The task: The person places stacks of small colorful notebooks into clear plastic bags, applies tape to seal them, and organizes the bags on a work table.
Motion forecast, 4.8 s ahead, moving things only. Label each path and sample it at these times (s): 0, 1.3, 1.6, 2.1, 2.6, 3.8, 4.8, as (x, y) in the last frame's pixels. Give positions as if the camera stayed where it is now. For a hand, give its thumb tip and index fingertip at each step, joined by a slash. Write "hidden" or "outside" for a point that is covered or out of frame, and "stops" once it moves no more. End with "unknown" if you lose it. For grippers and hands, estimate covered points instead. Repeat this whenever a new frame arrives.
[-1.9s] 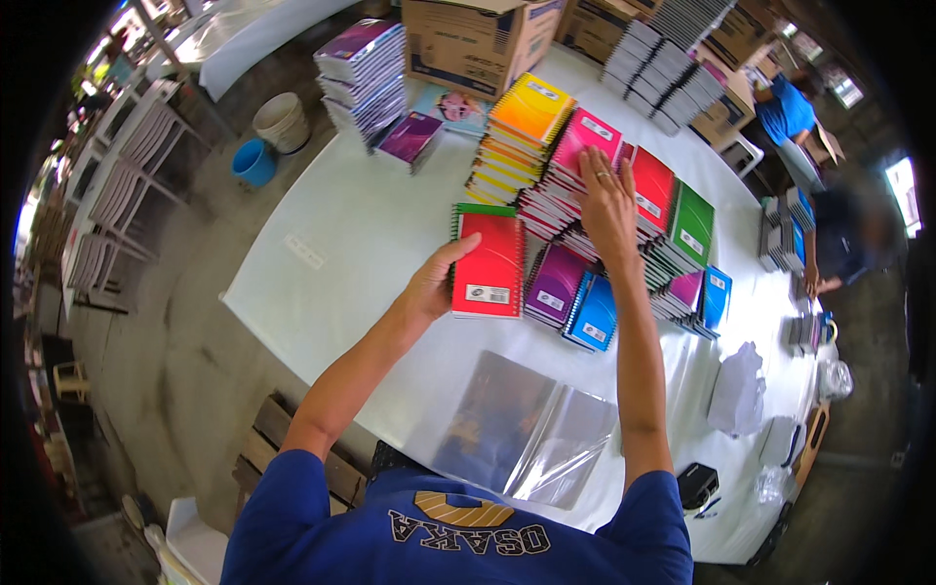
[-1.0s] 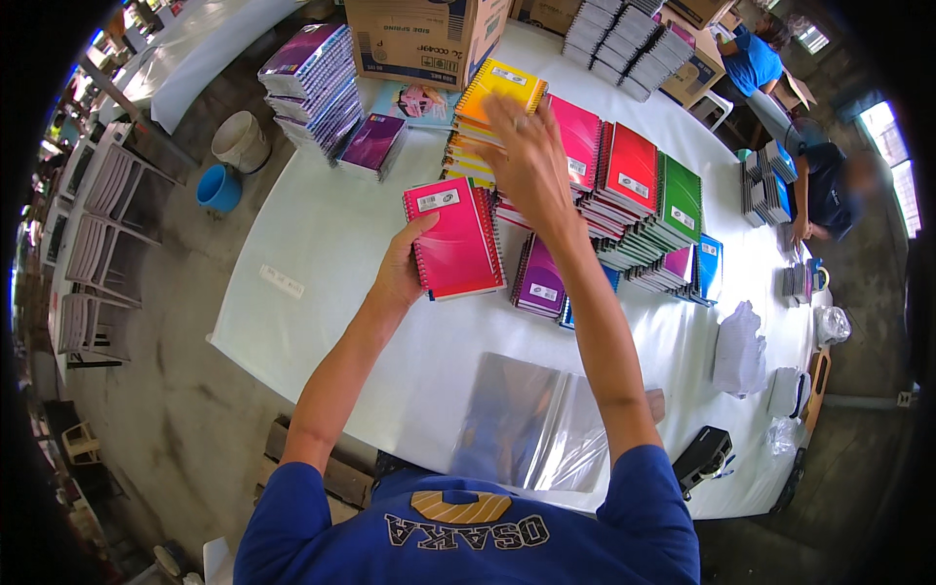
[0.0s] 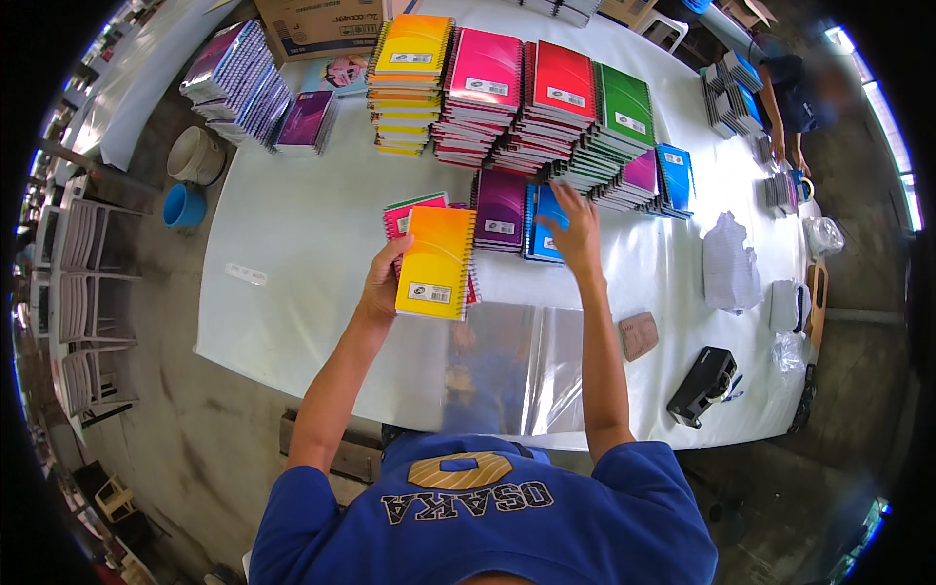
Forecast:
stack of small colorful spiral notebooks: (434, 259) (430, 260) (487, 266) (534, 273) (540, 341) (512, 353) (516, 355)
pink spiral notebook: (401, 222) (392, 234) (450, 233) (499, 234) hidden hidden hidden
blue spiral notebook: (550, 224) (433, 260) hidden hidden hidden hidden hidden
purple spiral notebook: (500, 208) (507, 191) (487, 267) hidden hidden hidden hidden
magenta spiral notebook: (641, 171) (641, 171) (641, 171) (542, 275) hidden hidden hidden
blue spiral notebook: (676, 177) (676, 177) (676, 177) (703, 190) (559, 360) hidden hidden
left hand: (413, 239)/(441, 228) (402, 241)/(428, 230) (458, 245)/(481, 237) (508, 253)/(526, 246) (537, 362)/(544, 280) (506, 383)/(500, 313) (503, 363)/(480, 308)
right hand: (539, 220)/(543, 189) (521, 241)/(513, 210) (544, 278)/(538, 262) (701, 191)/(706, 202) (544, 359)/(554, 307) (536, 389)/(561, 333) (503, 381)/(533, 326)

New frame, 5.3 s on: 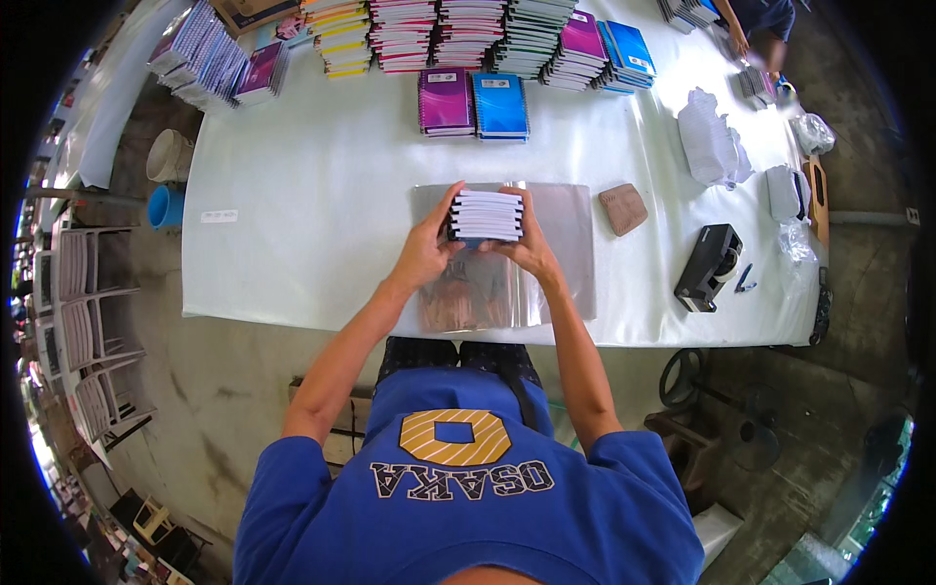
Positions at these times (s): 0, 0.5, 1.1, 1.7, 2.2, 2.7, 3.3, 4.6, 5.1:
stack of small colorful spiral notebooks: (486, 219) (484, 223) (497, 240) (502, 247) (506, 249) (504, 251) (504, 250) (510, 245) (505, 240)
clear plastic wrapping sheet: (503, 260) (503, 260) (503, 260) (503, 260) (503, 260) (502, 254) (493, 257) (481, 244) (481, 246)
left hand: (464, 248)/(458, 186) (460, 255)/(455, 193) (476, 244)/(472, 202) (485, 241)/(487, 235) (486, 244)/(487, 237) (494, 250)/(478, 226) (502, 248)/(467, 223) (463, 271)/(438, 241) (503, 320)/(513, 289)
right hand: (477, 253)/(500, 195) (487, 257)/(504, 198) (506, 242)/(513, 207) (516, 243)/(529, 243) (525, 248)/(541, 242) (575, 266)/(585, 249) (512, 311)/(506, 292) (529, 258)/(518, 251) (487, 263)/(499, 261)

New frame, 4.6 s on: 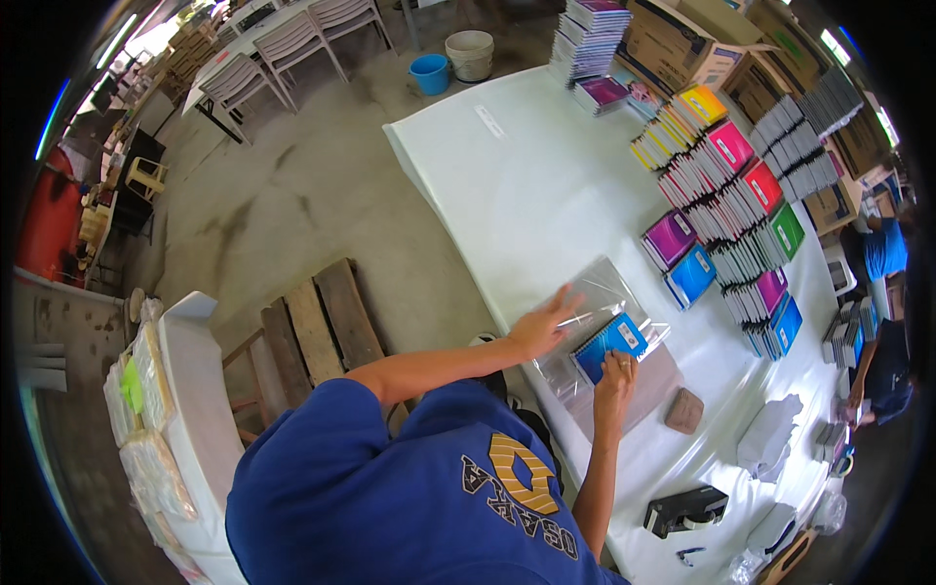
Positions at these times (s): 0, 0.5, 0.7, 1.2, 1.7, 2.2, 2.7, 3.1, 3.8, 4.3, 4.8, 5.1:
clear plastic wrapping sheet: (592, 331) (594, 333) (597, 338) (601, 349) (603, 351) (606, 360) (602, 361) (603, 360) (593, 354) (597, 358) stops
left hand: (565, 331)/(575, 298) (554, 383)/(584, 372) (574, 327)/(607, 313) (605, 338)/(628, 363) (614, 337)/(621, 354) (619, 347)/(628, 362) (614, 352)/(629, 367) (603, 347)/(659, 362) (599, 337)/(658, 357) (599, 343)/(662, 360) (607, 350)/(658, 362) (607, 350)/(658, 363)
right hand: (610, 369)/(610, 356) (584, 343)/(590, 351) (584, 349)/(586, 355) (590, 354)/(589, 357) (594, 382)/(596, 358) (606, 398)/(601, 370) (603, 395)/(597, 369) (613, 401)/(617, 377) (661, 524)/(661, 520) (643, 456)/(635, 463) (596, 357)/(605, 369) (595, 359)/(611, 375)

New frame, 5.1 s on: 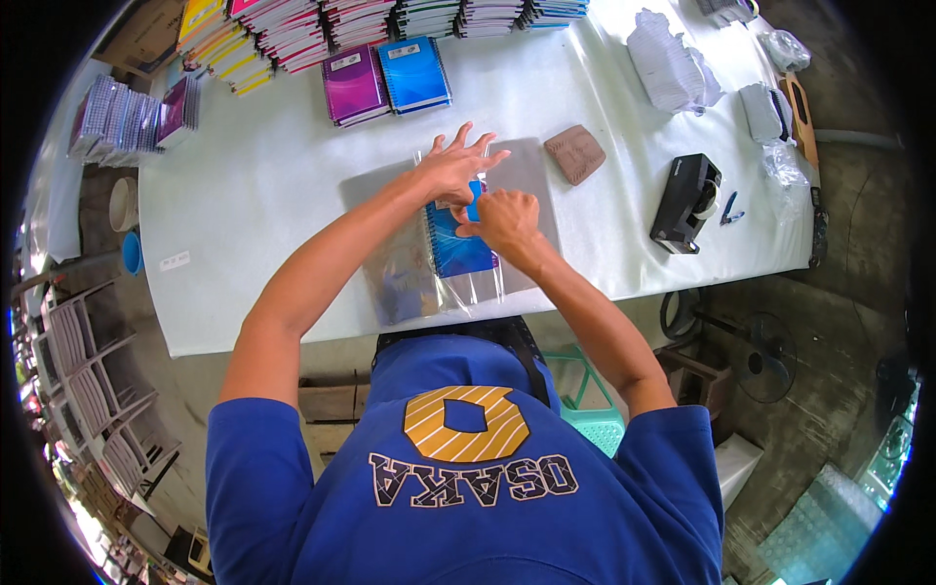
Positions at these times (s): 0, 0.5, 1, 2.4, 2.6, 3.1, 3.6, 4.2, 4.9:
stack of small colorful spiral notebooks: (461, 230) (460, 233) (513, 209) stops
clear plastic wrapping sheet: (462, 234) (460, 233) (514, 209) stops
left hand: (457, 212)/(505, 154) (445, 229)/(423, 187) (500, 244)/(472, 176) (485, 244)/(501, 206) (484, 239)/(505, 204) (484, 238)/(503, 201) (497, 229)/(505, 204) (510, 186)/(513, 151) (483, 228)/(520, 186)
right hand: (459, 235)/(486, 222) (468, 237)/(492, 199) (520, 242)/(552, 182) (524, 246)/(526, 203) (524, 245)/(529, 203) (569, 205)/(565, 184) (515, 244)/(527, 213) (530, 194)/(537, 177) (584, 207)/(576, 187)

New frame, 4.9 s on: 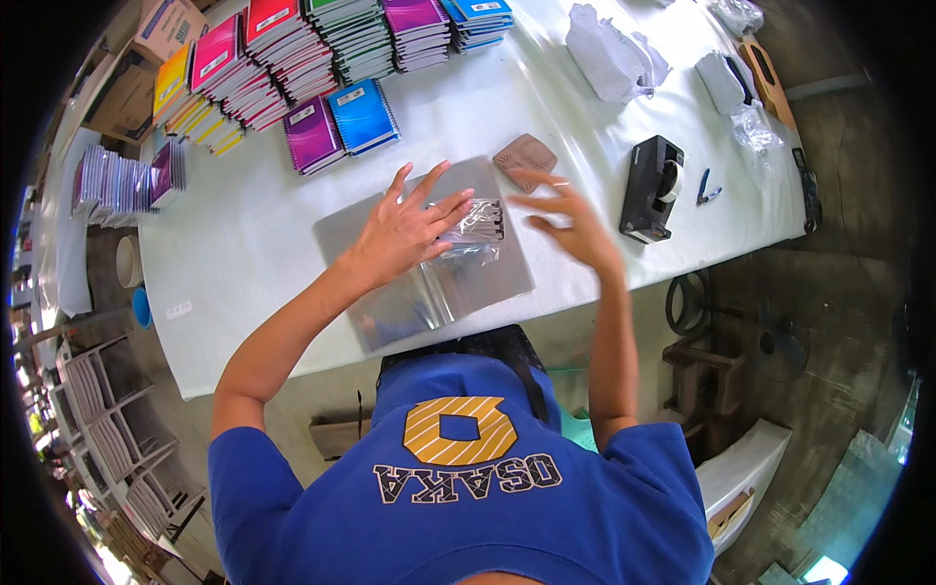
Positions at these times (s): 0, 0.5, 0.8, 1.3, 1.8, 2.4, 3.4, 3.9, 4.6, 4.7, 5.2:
stack of small colorful spiral notebooks: (471, 224) (473, 222) (468, 222) (478, 228) (479, 221) (495, 214) stops
clear plastic wrapping sheet: (471, 227) (474, 225) (469, 225) (478, 229) (479, 222) (494, 217) stops
left hand: (443, 248)/(470, 202) (441, 244)/(473, 203) (443, 242)/(475, 203) (454, 244)/(478, 207) (485, 240)/(504, 183) (452, 245)/(422, 174) (458, 255)/(460, 221) (467, 255)/(469, 214) (469, 252)/(477, 218) (470, 252)/(475, 216) (474, 238)/(487, 219)
right hand: (540, 213)/(527, 195) (671, 224)/(663, 222) (654, 247)/(655, 257) (473, 236)/(468, 258) (465, 249)/(472, 267) (487, 252)/(516, 199) (513, 261)/(512, 221) (487, 272)/(486, 234) (511, 259)/(512, 224) (507, 256)/(508, 222) (503, 238)/(506, 222)

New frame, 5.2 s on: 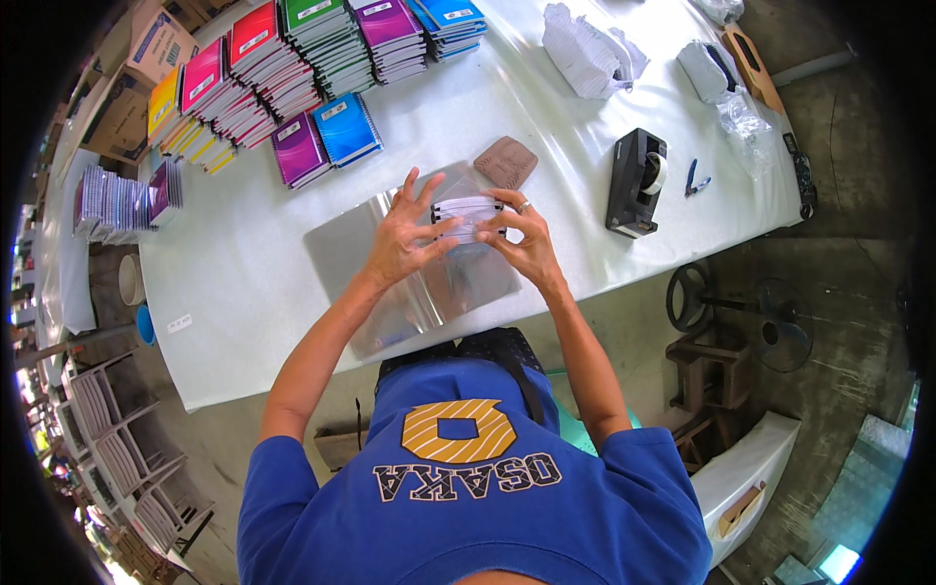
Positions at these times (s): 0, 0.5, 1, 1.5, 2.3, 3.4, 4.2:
stack of small colorful spiral notebooks: (468, 222) (464, 223) (470, 228) (474, 229) (475, 231) (479, 232) (264, 256)
clear plastic wrapping sheet: (468, 222) (464, 223) (470, 228) (474, 229) (475, 231) (479, 232) (264, 256)
left hand: (450, 243)/(460, 223) (455, 218)/(463, 188) (443, 250)/(474, 208) (445, 252)/(476, 214) (448, 251)/(474, 213) (470, 263)/(480, 179) (292, 336)/(256, 300)
right hand: (478, 241)/(479, 225) (476, 219)/(479, 205) (485, 230)/(470, 216) (655, 205)/(657, 208) (537, 226)/(532, 242) (493, 245)/(499, 235) (286, 242)/(300, 222)

